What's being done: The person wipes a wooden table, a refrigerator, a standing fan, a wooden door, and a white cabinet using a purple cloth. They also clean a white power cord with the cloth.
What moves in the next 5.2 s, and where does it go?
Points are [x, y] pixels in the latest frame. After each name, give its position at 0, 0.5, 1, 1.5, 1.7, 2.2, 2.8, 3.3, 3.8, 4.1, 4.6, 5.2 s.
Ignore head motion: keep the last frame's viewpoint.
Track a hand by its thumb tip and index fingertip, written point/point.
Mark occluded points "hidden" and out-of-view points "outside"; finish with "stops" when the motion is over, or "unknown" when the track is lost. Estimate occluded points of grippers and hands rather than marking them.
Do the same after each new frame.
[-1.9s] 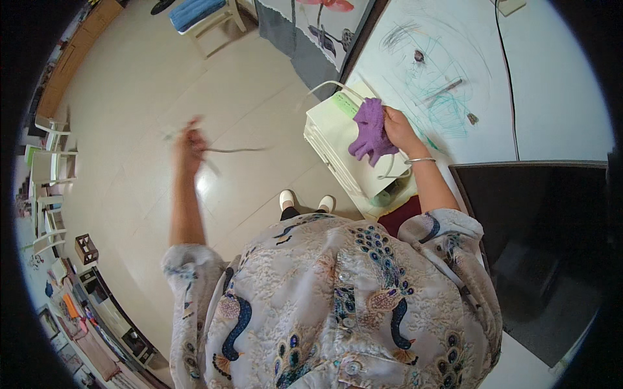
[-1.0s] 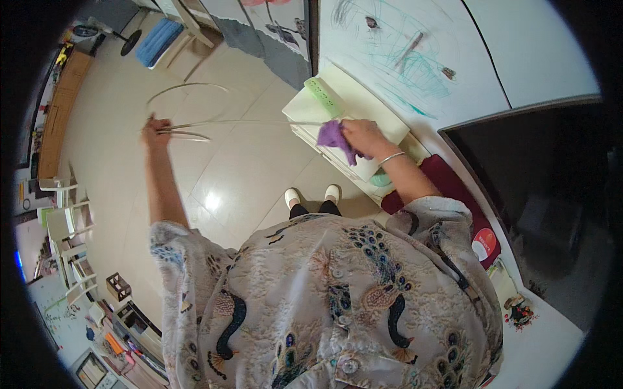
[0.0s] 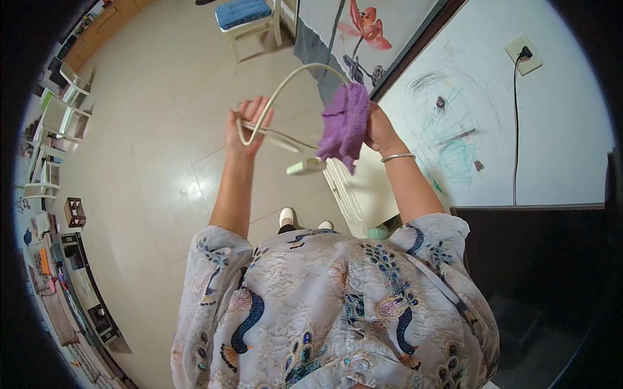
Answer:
purple cloth: [345, 124] [359, 114] [380, 93] [344, 129] [386, 128] [381, 112] [425, 68] [399, 157] [388, 147] [381, 145] [368, 147] [374, 170]
green power strip with white cord: [305, 166] [332, 183] [325, 178] [291, 193] [249, 196] [299, 199] [353, 116] [292, 164] [278, 157] [288, 161] [283, 175] [254, 171]
left hand: [227, 112]/[246, 99] [266, 109]/[277, 110] [338, 157]/[342, 165] [326, 155]/[321, 164] [288, 169]/[280, 180] [297, 186]/[303, 194] [362, 131]/[371, 133] [294, 114]/[299, 123] [291, 113]/[295, 124] [300, 117]/[302, 129] [308, 130]/[310, 143] [261, 132]/[262, 140]
right hand: [359, 98]/[346, 97] [385, 88]/[369, 84] [405, 83]/[397, 71] [368, 117]/[359, 111] [400, 122]/[392, 113] [398, 104]/[391, 97] [456, 65]/[445, 49] [409, 143]/[405, 131] [390, 146]/[399, 133] [361, 148]/[363, 134] [372, 144]/[369, 133] [380, 166]/[383, 156]

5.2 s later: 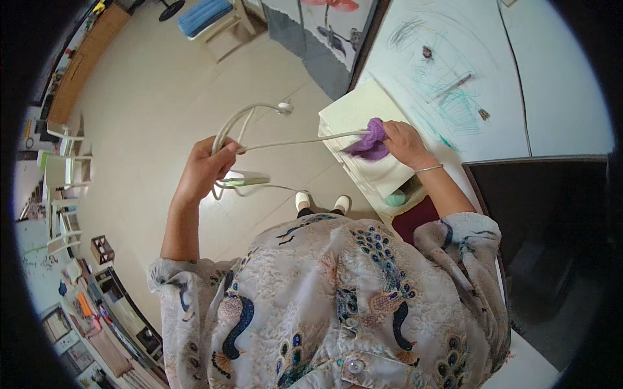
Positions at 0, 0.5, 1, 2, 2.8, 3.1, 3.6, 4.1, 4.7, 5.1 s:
purple cloth: [371, 142] [320, 176] [299, 173] [346, 146] [361, 143] [400, 137] [338, 258] [445, 306] [416, 329] [380, 348]
green power strip with white cord: [243, 177] [262, 176] [256, 161] [283, 174] [268, 173] [237, 211] [310, 215] [301, 254] [338, 299] [374, 332]
left hand: [237, 139]/[241, 146] [230, 143]/[232, 150] [262, 129]/[272, 136] [311, 112]/[319, 118] [285, 110]/[290, 119] [214, 152]/[224, 162] [313, 222]/[323, 214] [299, 169]/[302, 180] [385, 263]/[376, 264] [397, 336]/[389, 331]
right hand: [377, 137]/[377, 125] [337, 147]/[344, 136] [286, 142]/[292, 128] [329, 128]/[333, 116] [363, 123]/[360, 112] [397, 124]/[390, 112] [332, 248]/[338, 231] [453, 299]/[463, 288] [429, 327]/[435, 316] [399, 350]/[410, 336]

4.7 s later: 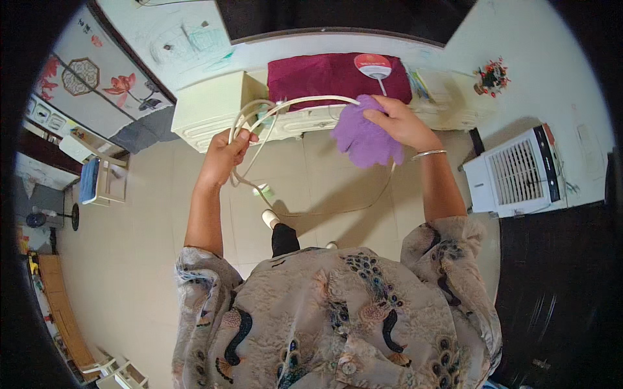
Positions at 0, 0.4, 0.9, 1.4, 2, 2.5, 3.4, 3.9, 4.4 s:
purple cloth: [366, 134] [381, 191] [434, 202] [474, 205] [512, 179] [518, 175] [560, 129] [557, 119] [557, 115]
green power strip with white cord: [263, 192] [334, 181] [307, 237] [391, 226] [493, 174] [498, 162] [537, 162] stops
left hand: [248, 130]/[255, 142] [350, 155]/[346, 164] [334, 176]/[336, 180] [404, 149]/[399, 156] [503, 166]/[497, 169] [500, 147]/[494, 153] [544, 119]/[541, 119] [558, 113]/[556, 110] [563, 115]/[562, 112]
right hand: [364, 115]/[361, 108] [385, 164]/[377, 147] [436, 188]/[433, 178] [481, 192]/[477, 183] [517, 170]/[514, 162] [523, 164]/[518, 158] [565, 122]/[565, 117] [564, 114]/[566, 110] [564, 110]/[565, 105]

